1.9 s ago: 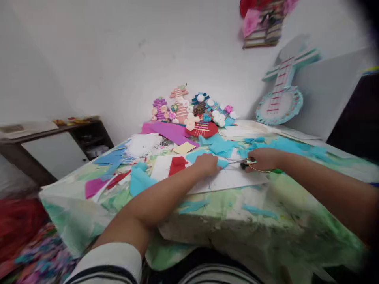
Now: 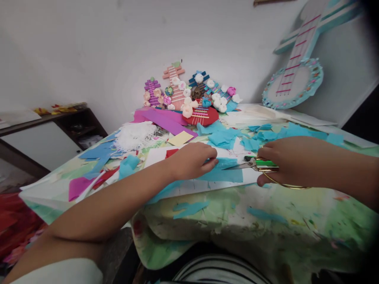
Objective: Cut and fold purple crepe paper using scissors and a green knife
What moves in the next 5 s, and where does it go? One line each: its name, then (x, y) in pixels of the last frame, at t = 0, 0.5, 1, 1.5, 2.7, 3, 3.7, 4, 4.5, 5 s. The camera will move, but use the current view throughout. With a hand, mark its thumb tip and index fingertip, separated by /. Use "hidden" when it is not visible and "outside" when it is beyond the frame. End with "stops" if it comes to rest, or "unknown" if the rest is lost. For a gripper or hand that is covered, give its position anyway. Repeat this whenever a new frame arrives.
gold-handled scissors: (252, 164) (264, 176) (276, 186) hidden (274, 193) (273, 194) (256, 192) (252, 190) (255, 193) (252, 197)
long turquoise crepe paper sheet: (198, 174) (204, 187) (206, 199) (204, 205) (200, 211) (200, 213) (194, 219) (192, 217) (194, 221) (191, 226)
left hand: (216, 162)/(210, 164) (224, 170)/(217, 172) (230, 178)/(222, 181) (233, 180)/(224, 183) (241, 182)/(229, 186) (246, 183)/(233, 187) (244, 182)/(233, 186) (242, 182)/(233, 186) (245, 186)/(236, 189) (245, 187)/(240, 192)
right hand: (256, 179)/(269, 168) (266, 194)/(279, 180) (283, 207)/(296, 196) unknown

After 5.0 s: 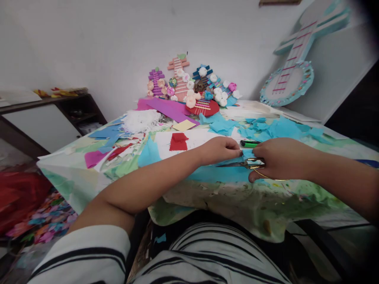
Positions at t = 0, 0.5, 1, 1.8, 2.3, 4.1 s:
gold-handled scissors: (245, 164) (239, 165) (244, 159) (242, 129) (261, 124) (278, 122)
long turquoise crepe paper sheet: (200, 174) (198, 175) (173, 178) stops
short turquoise crepe paper strip: hidden hidden (222, 144) (221, 131) (229, 142) (256, 138)
left hand: (241, 153)/(236, 157) (237, 152)/(234, 156) (230, 137)/(224, 141) (216, 142)/(215, 144) (230, 132)/(233, 145) (236, 169)/(229, 156)
right hand: (248, 177)/(263, 165) (242, 176)/(255, 166) (244, 169)/(253, 164) (219, 141)/(230, 139) (236, 140)/(246, 136) (261, 135)/(268, 134)

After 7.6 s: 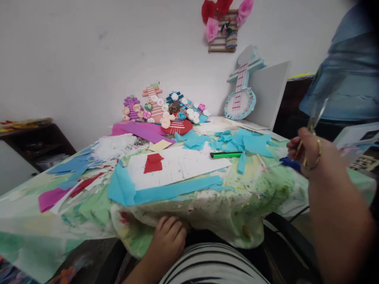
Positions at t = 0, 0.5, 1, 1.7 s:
gold-handled scissors: hidden (257, 165) (219, 179) (166, 198)
long turquoise crepe paper sheet: (166, 192) (166, 193) (162, 190) (164, 184)
left hand: (183, 233)/(186, 231) (156, 198)/(157, 196) (154, 204)/(157, 195) (154, 207)/(160, 205)

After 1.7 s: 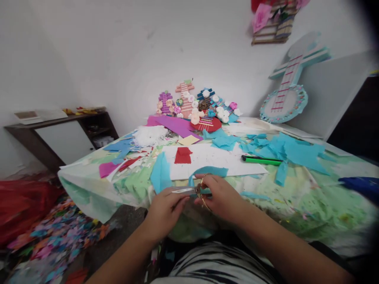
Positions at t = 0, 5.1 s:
gold-handled scissors: (197, 191) (203, 122)
long turquoise crepe paper sheet: (192, 177) (217, 131)
purple crepe paper sheet: (178, 126) (224, 147)
left hand: (186, 197)/(191, 197) (160, 138)/(157, 144)
right hand: (197, 201)/(200, 192) (201, 130)/(203, 132)

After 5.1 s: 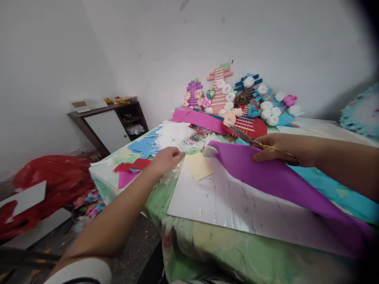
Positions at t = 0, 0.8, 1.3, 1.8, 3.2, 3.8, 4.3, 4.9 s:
gold-handled scissors: (255, 144) (250, 109) (262, 112) (223, 155) (245, 133) (264, 220) (281, 209) (253, 183)
purple crepe paper sheet: (278, 180) (266, 152) (287, 150) (241, 174) (223, 176) (215, 202) (214, 190) (225, 204)
pale yellow card: (199, 166) (207, 164) (178, 160) (152, 184) (153, 187) stops
left hand: (184, 151)/(180, 155) (207, 174)/(200, 155) (172, 153)/(172, 153) (163, 169)/(162, 172) (180, 162)/(181, 166) (201, 205)/(207, 177) (207, 207)/(207, 202) (208, 188)/(203, 184)
right hand: (249, 159)/(250, 158) (247, 129)/(248, 129) (263, 131)/(262, 130) (225, 162)/(228, 159) (233, 142)/(247, 146) (268, 231)/(269, 224) (291, 217)/(289, 216) (251, 188)/(252, 188)

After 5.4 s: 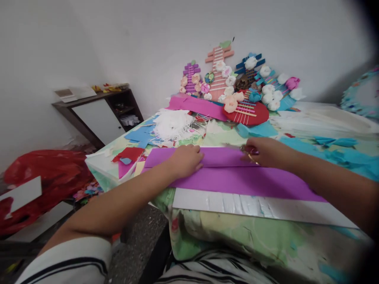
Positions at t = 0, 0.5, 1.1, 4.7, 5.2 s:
gold-handled scissors: (249, 155) (241, 151) (235, 156) (244, 121) (264, 172)
purple crepe paper sheet: (228, 174) (220, 170) (218, 151) (235, 152) (239, 148)
left hand: (202, 163)/(200, 157) (196, 146)/(195, 148) (212, 171)/(209, 171) (193, 188)/(196, 174) (213, 169)/(211, 172)
right hand: (243, 155)/(249, 153) (246, 152)/(246, 153) (242, 160)/(242, 159) (246, 125)/(249, 128) (272, 183)/(270, 176)

